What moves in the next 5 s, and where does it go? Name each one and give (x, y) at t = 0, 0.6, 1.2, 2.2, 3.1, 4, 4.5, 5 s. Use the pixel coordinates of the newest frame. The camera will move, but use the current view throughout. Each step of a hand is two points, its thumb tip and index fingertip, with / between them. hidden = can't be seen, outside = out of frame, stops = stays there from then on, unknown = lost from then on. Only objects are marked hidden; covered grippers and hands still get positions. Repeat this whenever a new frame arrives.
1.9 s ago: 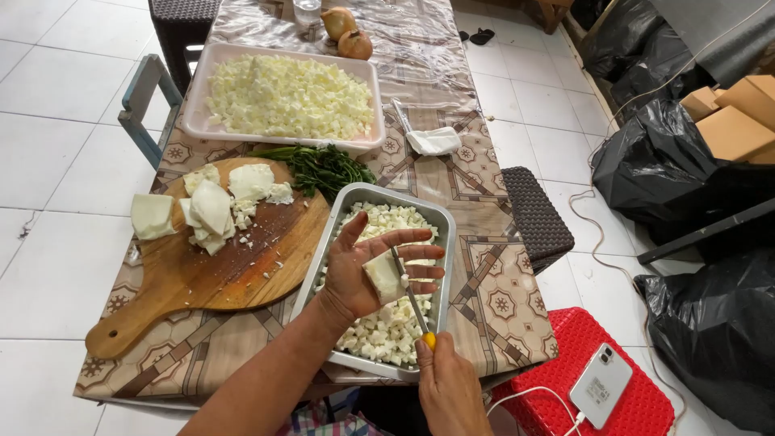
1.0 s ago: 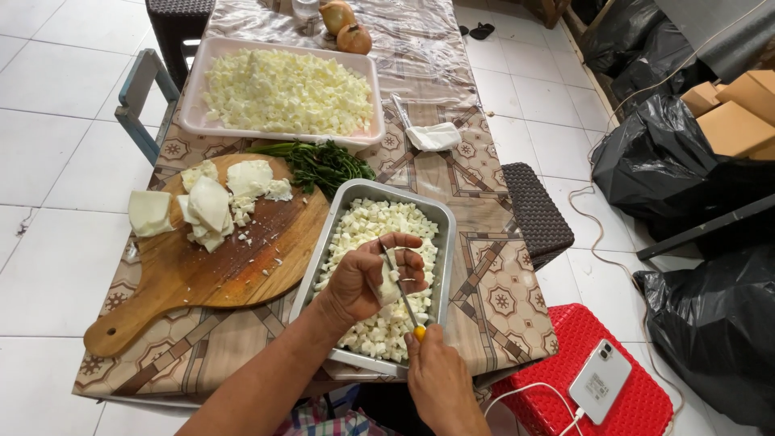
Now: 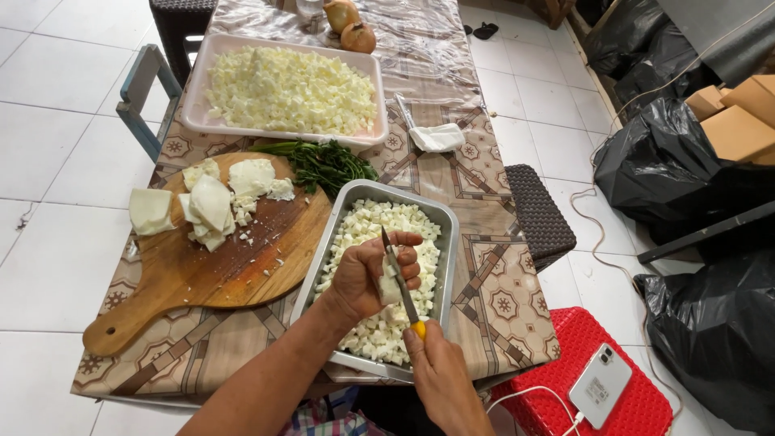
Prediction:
yellow-handled knife: (408, 303) (410, 259) (413, 259) (406, 306) (404, 306) (409, 301) (408, 301) (402, 307)
rectangular white cheese slice: (390, 281) (397, 271) (389, 270) (383, 267) (388, 267) (394, 265) (388, 267) (389, 271)
left hand: (383, 275)/(418, 242) (396, 233)/(431, 244) (376, 221)/(425, 239) (361, 209)/(430, 233) (372, 256)/(417, 239) (373, 260)/(424, 235) (351, 206)/(421, 235) (346, 207)/(424, 240)
right hand: (406, 330)/(419, 355) (397, 296)/(406, 297) (393, 294)/(403, 297) (410, 336)/(419, 353) (404, 336)/(411, 353) (407, 329)/(415, 347) (407, 330)/(414, 353) (401, 332)/(409, 353)

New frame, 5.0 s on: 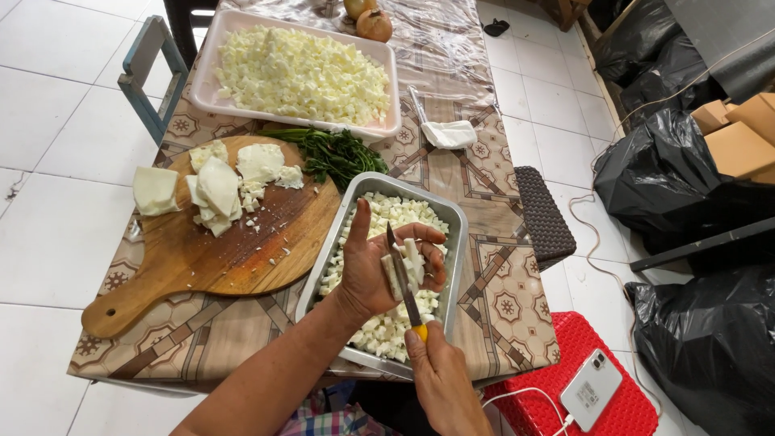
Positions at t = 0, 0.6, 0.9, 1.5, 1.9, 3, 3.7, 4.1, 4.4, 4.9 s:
yellow-handled knife: (411, 305) (402, 302) (412, 294) (443, 282) (450, 298) (438, 290) (432, 284) (427, 291) (424, 278) (428, 290)
rectangular white cheese slice: (403, 269) (401, 265) (405, 262) (386, 272) (388, 288) (386, 293) (383, 285) (386, 292) (385, 283) (386, 281)
left hand: (363, 201)/(441, 239) (423, 255)/(424, 242) (423, 256)/(425, 236) (401, 236)/(413, 250) (382, 228)/(437, 261) (394, 246)/(432, 261) (386, 236)/(429, 250) (393, 244)/(431, 257) (383, 234)/(426, 243) (386, 233)/(427, 243)
right hand: (409, 330)/(414, 352) (397, 320)/(401, 342) (409, 313)/(409, 339) (450, 312)/(449, 334) (458, 310)/(480, 327) (449, 302)/(471, 315) (443, 292)/(468, 307) (437, 298)/(458, 306) (432, 287)/(454, 309) (440, 300)/(468, 309)

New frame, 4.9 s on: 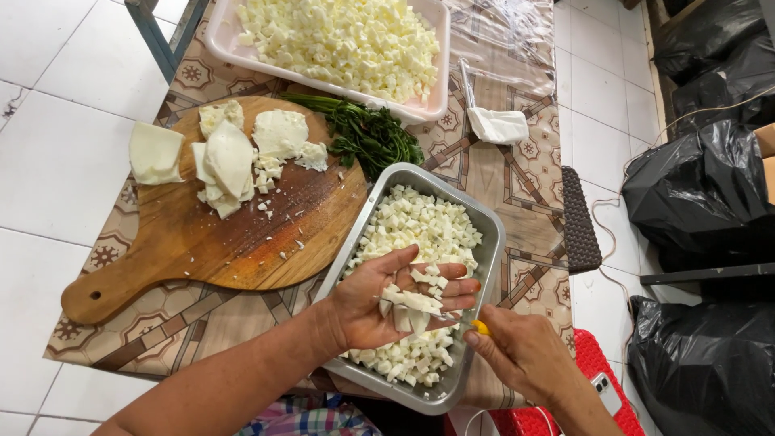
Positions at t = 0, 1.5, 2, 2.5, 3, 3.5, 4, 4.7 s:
yellow-handled knife: (455, 317) (449, 305) (446, 324) (450, 308) (444, 311) (448, 308) (503, 307) (490, 333)
rectangular white cheese slice: (411, 305) (419, 291) (416, 300) (416, 290) (415, 285) (417, 284) hidden hidden
left hand: (419, 249)/(466, 270) (418, 236)/(461, 247) (421, 246)/(469, 256) (421, 236)/(468, 243) (415, 232)/(464, 238) (414, 229)/(465, 235) (444, 245)/(462, 222) (424, 260)/(437, 243)
right hand: (469, 335)/(497, 346) (459, 322)/(471, 341) (451, 337)/(470, 342) (461, 328)/(480, 346) (450, 327)/(473, 353) (458, 332)/(474, 355) (506, 336)/(517, 374) (504, 371)/(519, 401)

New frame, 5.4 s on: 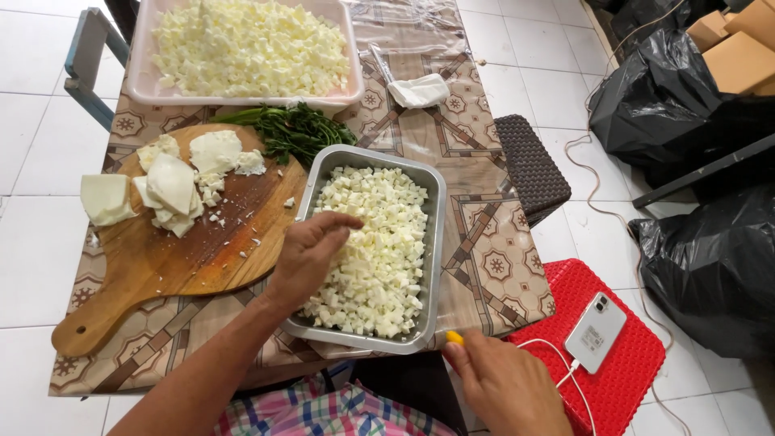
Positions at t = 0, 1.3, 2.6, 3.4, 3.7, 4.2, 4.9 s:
yellow-handled knife: (430, 320) (413, 273) (421, 271) (416, 270) (413, 271) (405, 279) (398, 272)
small crumbly white cheese piece: (249, 162) (249, 162) (249, 162) (260, 167) (264, 162) (327, 202) (363, 215)
left hand: (345, 232)/(361, 227) (369, 209)/(359, 184) (192, 154)/(193, 153) (275, 176)/(264, 161) (271, 164)/(268, 153) (319, 193)/(320, 194) (362, 217)/(368, 200)
right hand: (448, 347)/(469, 360) (422, 298)/(433, 327) (432, 295)/(440, 318) (426, 291)/(441, 319) (424, 294)/(438, 321) (411, 309)/(412, 321) (398, 302)/(410, 318)

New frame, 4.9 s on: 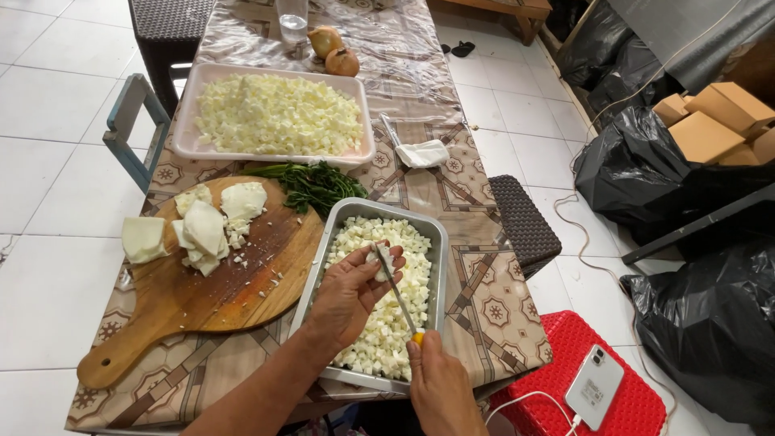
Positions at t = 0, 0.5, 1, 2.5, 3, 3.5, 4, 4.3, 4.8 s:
yellow-handled knife: (408, 315) (405, 315) (399, 321) (423, 317) (418, 317) (421, 323) (434, 323) (435, 330) (433, 348)
small crumbly white cheese piece: (379, 260) (376, 259) (378, 264) (371, 290) (374, 284) (378, 283) hidden hidden hidden
left hand: (379, 262)/(383, 248) (372, 260)/(382, 244) (382, 273)/(386, 246) (371, 290)/(370, 280) (352, 239)/(379, 271) (346, 233)/(379, 264) (386, 267)/(391, 287) (400, 304)/(402, 300) (375, 291)/(391, 277)
right hand: (408, 344)/(419, 359) (405, 343)/(413, 364) (398, 341)/(406, 364) (431, 333)/(454, 356) (426, 332)/(450, 355) (429, 339)/(451, 361) (443, 345)/(460, 363) (443, 351)/(471, 375) (440, 374)/(466, 408)

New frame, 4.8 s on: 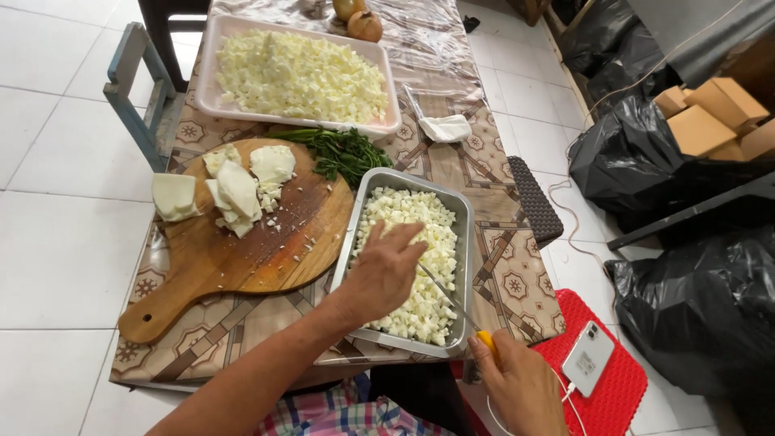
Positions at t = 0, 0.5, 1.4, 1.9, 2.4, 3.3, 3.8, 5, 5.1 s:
yellow-handled knife: (465, 315) (466, 317) (459, 326) (454, 320) (455, 311) stops
broad irregular white cheese slab: (272, 163) (272, 163) (272, 163) (272, 163) (272, 163) (280, 175) (282, 168) (412, 224) (413, 222)
left hand: (413, 259)/(428, 246) (443, 300)/(467, 256) (415, 306)/(450, 290) (391, 246)/(411, 234) (266, 167)/(273, 162) (297, 177)/(274, 144) (286, 166)/(263, 154) (368, 197)/(411, 168) (363, 201)/(408, 168)
right hand: (473, 338)/(496, 369) (470, 329)/(492, 358) (461, 338)/(483, 363) (457, 338)/(472, 355) (457, 330)/(472, 345) (451, 328)/(470, 346) (454, 327)/(471, 348) (457, 327)/(463, 347) (457, 326)/(465, 347)

